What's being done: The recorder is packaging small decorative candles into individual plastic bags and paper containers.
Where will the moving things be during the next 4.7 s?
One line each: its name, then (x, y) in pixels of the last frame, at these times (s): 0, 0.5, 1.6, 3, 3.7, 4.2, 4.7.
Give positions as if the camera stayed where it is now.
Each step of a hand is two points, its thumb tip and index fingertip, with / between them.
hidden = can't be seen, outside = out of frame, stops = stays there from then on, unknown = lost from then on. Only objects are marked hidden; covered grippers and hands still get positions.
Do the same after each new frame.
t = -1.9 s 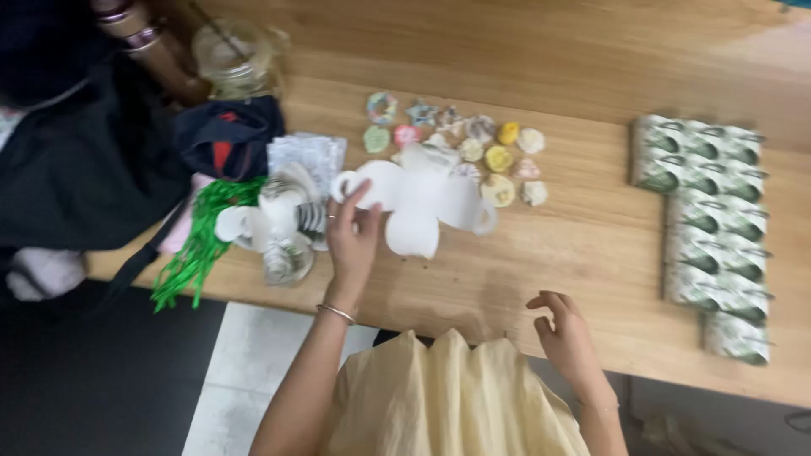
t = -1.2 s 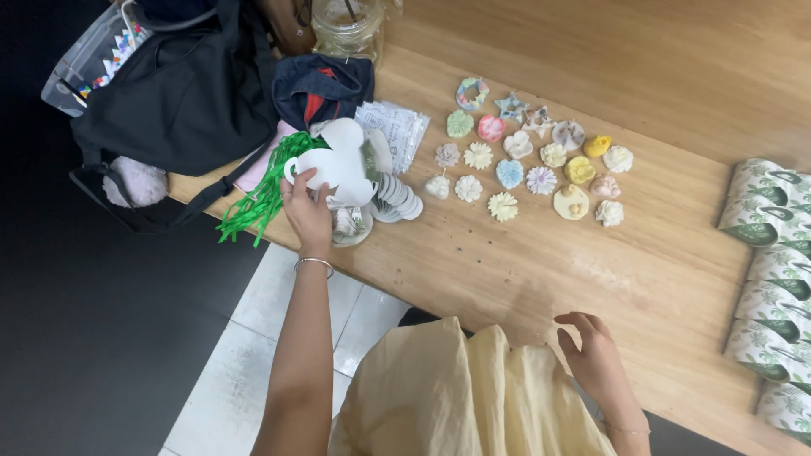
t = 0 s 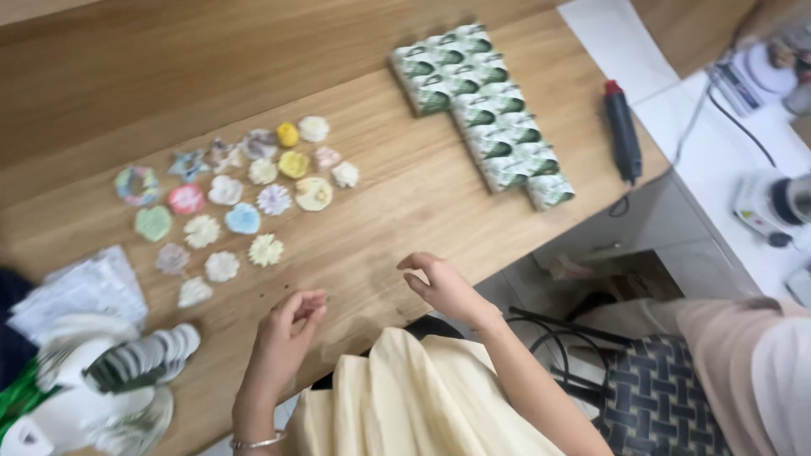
leaf-print paper box with white inside: (504, 172) (494, 172) (375, 269) (374, 265) (363, 267) stops
left hand: (320, 307)/(318, 293) (315, 341)/(314, 327) (364, 269)/(357, 265) (359, 254)/(343, 253) (360, 263)/(351, 270) (362, 263)/(351, 271) (366, 263)/(343, 257)
right hand: (406, 278)/(400, 268) (509, 171)/(513, 150) (375, 265)/(377, 262) (408, 267)/(404, 259) (378, 258)/(375, 258) (375, 260)/(381, 259) (372, 257)/(377, 255)

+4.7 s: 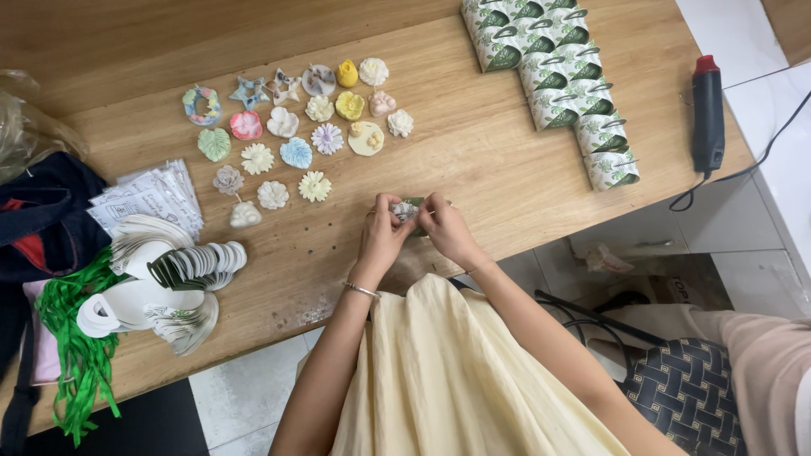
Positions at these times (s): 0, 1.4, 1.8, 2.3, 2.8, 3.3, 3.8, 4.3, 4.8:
leaf-print paper box with white inside: (409, 214) (428, 237) (445, 252) stops
pale yellow flower candle: hidden (407, 219) (414, 219) (433, 195) (450, 206) (413, 185) (437, 197) (450, 206) (479, 188)
small printed plastic bag: hidden (406, 217) (412, 223) (441, 198) (458, 213) (430, 193) (447, 203) (451, 205) (426, 224)
left hand: (414, 215)/(393, 205) (409, 235)/(391, 199) (405, 215)/(411, 213) (427, 189)/(419, 183) (448, 199)/(442, 193) (422, 186)/(403, 177) (434, 195)/(424, 181) (439, 202)/(430, 189) (402, 205)/(408, 193)
right hand: (421, 210)/(425, 209) (406, 238)/(420, 210) (436, 227)/(426, 203) (468, 199)/(460, 183) (475, 211)/(461, 191) (498, 192)/(486, 202) (466, 207)/(461, 194) (465, 212)/(460, 201) (494, 198)/(488, 174)

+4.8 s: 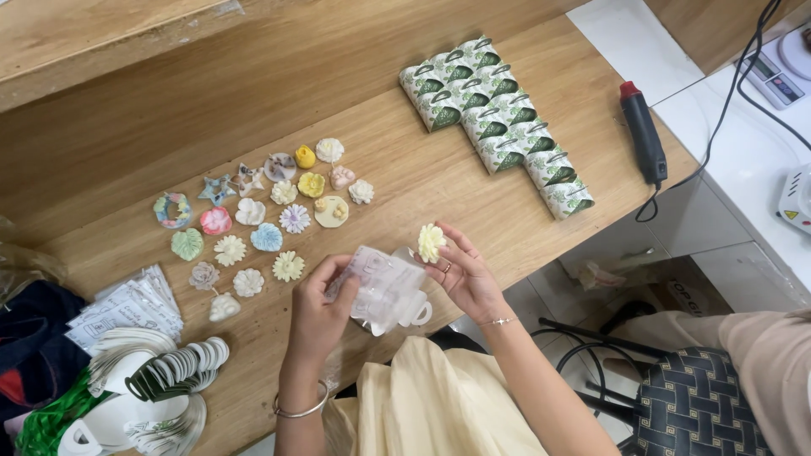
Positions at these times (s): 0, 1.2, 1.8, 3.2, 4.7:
pale yellow flower candle: (431, 242) (401, 268) (386, 250) (406, 255) (399, 272)
small printed plastic bag: (380, 286) (394, 338) (383, 331) (370, 318) (394, 346)
left hand: (355, 274)/(359, 262) (415, 292)/(394, 247) (365, 253)/(396, 249) (375, 258)/(422, 275) (377, 262)/(405, 264)
right hand: (445, 248)/(437, 227) (415, 283)/(412, 275) (433, 258)/(419, 234) (414, 272)/(407, 247) (416, 265)/(403, 260)

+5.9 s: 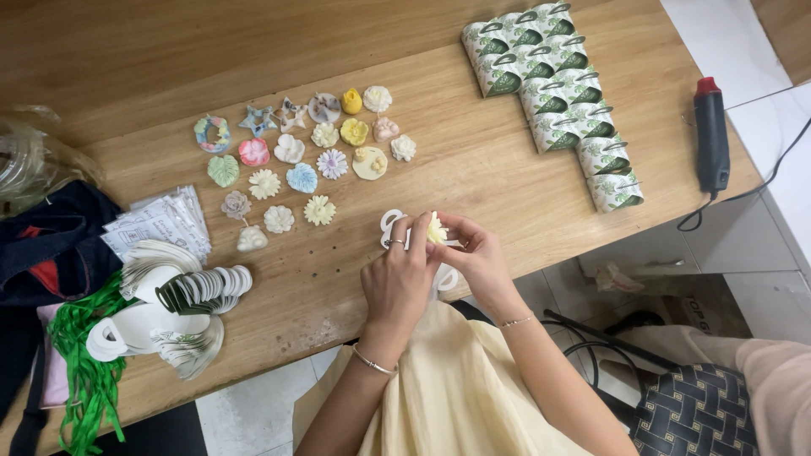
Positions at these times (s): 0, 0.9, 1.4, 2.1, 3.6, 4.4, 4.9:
pale yellow flower candle: (435, 229) (355, 207) (346, 201) stops
small printed plastic bag: (424, 298) (340, 310) (331, 247) (354, 302) (321, 314) (337, 306) (331, 285)
left hand: (443, 250)/(425, 216) (311, 292)/(312, 300) (295, 254)/(296, 251) (341, 286)/(327, 266) (324, 292)/(291, 278) (343, 297)/(311, 274) (308, 266)/(294, 265)
right hand: (431, 246)/(431, 217) (355, 226)/(356, 191) (352, 248)/(347, 228) (371, 282)/(366, 282) (344, 297)/(351, 291) (371, 276)/(365, 254) (365, 254)/(356, 215)

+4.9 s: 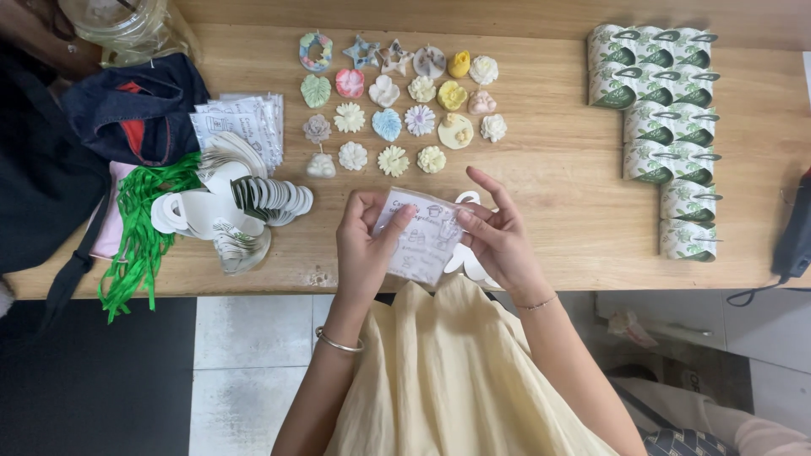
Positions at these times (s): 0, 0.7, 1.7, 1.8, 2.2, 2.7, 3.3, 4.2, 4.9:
leaf-print paper box with white inside: (471, 251) (471, 251) (471, 251) (471, 251) (471, 251) (471, 251) (460, 227) (225, 206) (218, 214)
small printed plastic bag: (419, 236) (422, 245) (208, 104) (213, 106) (226, 115) (242, 127) stops
left hand: (408, 209)/(392, 203) (410, 235)/(411, 201) (194, 98)/(181, 82) (199, 102)/(188, 86) (206, 128)/(209, 104) (301, 139)/(286, 104) (436, 216)/(449, 196) (217, 214)/(213, 197) (395, 260)/(392, 246)
right hand: (464, 216)/(464, 175) (448, 228)/(447, 241) (475, 216)/(464, 226) (475, 216)/(464, 226) (475, 218)/(465, 228) (538, 222)/(530, 223) (503, 245)/(500, 233) (477, 248)/(474, 236) (488, 255)/(485, 243)

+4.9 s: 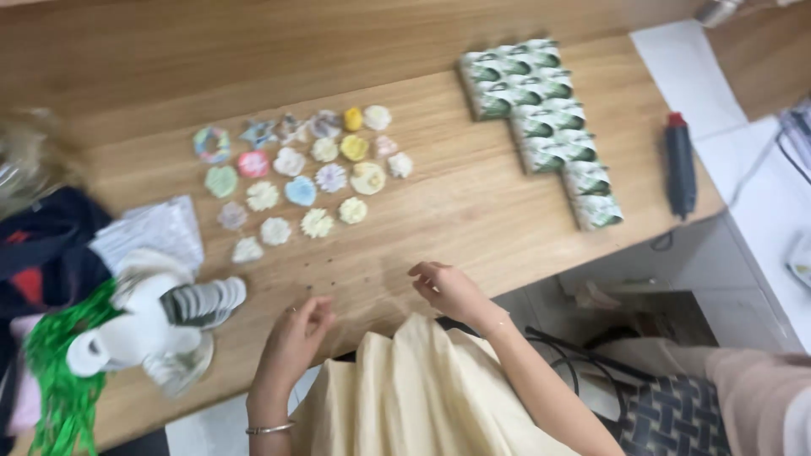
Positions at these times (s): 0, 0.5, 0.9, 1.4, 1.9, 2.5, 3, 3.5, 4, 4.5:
leaf-print paper box: (541, 155) (541, 155) (551, 155) (428, 250) (420, 258) (420, 260) (421, 262) (418, 263) (415, 264) (422, 264)
left hand: (333, 317)/(328, 304) (363, 324)/(348, 307) (421, 283)/(411, 271) (425, 249)/(416, 237) (409, 254)/(400, 247) (411, 254)/(406, 246) (420, 260)/(418, 257) stops
right hand: (418, 283)/(413, 273) (536, 187)/(543, 176) (567, 151)/(568, 147) (440, 245)/(440, 242) (426, 253)/(428, 251) (421, 265)/(422, 247) (450, 254)/(444, 246) (441, 252)/(437, 244) (429, 259)/(434, 252) (433, 253)/(436, 255)

